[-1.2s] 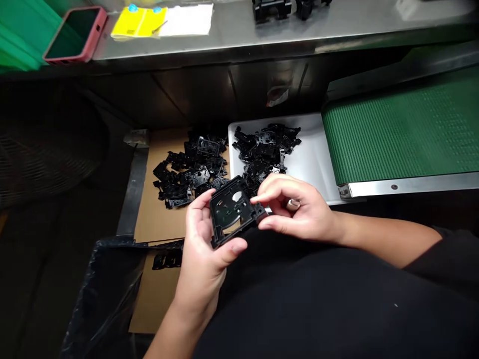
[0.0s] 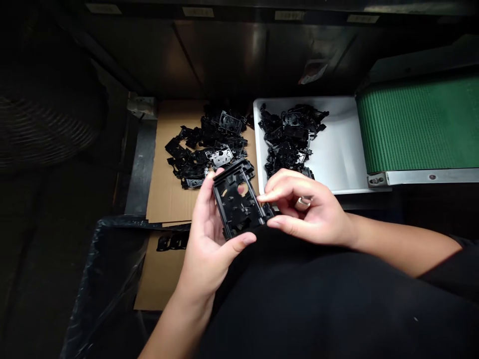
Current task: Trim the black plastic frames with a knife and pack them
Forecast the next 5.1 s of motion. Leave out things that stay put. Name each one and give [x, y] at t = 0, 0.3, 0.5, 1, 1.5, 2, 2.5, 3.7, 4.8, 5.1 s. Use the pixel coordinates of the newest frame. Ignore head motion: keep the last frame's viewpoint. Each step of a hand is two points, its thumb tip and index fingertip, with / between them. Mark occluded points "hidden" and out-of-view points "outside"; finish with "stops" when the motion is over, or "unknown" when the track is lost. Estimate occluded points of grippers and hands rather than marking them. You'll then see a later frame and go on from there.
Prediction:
black plastic frame: [238, 202] [194, 224] [165, 241] [144, 261] [149, 266] [180, 265] [196, 249] [146, 208] [140, 221] [120, 237]
small trimming knife: [303, 203] [274, 231] [252, 239] [230, 261] [251, 265] [259, 258] [258, 238] [234, 204] [227, 215] [222, 232]
left hand: [256, 235]/[213, 177] [225, 267]/[132, 200] [193, 319]/[91, 231] [163, 331]/[113, 278] [188, 319]/[25, 241] [175, 320]/[165, 215] [168, 272]/[204, 217] [189, 268]/[53, 184] [184, 275]/[90, 219] [188, 292]/[19, 217]
right hand: [268, 228]/[262, 209] [238, 245]/[223, 231] [218, 260]/[203, 244] [194, 283]/[176, 264] [203, 295]/[201, 265] [218, 296]/[225, 262] [217, 268]/[233, 244] [203, 229]/[195, 211] [192, 244]/[186, 222] [182, 264]/[175, 242]

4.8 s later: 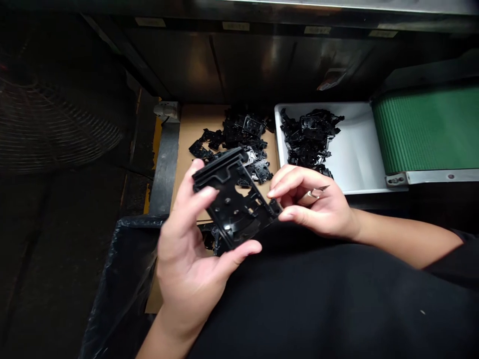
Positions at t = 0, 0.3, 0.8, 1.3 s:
black plastic frame: [234, 201] [227, 212] [227, 229] [216, 250]
small trimming knife: [314, 194] [316, 207] [319, 224] [309, 243]
left hand: [265, 251]/[213, 194] [266, 268]/[173, 188] [258, 276]/[175, 209] [251, 294]/[160, 230]
right hand: [278, 221]/[273, 202] [279, 236]/[276, 216] [279, 257]/[274, 232] [268, 282]/[265, 257]

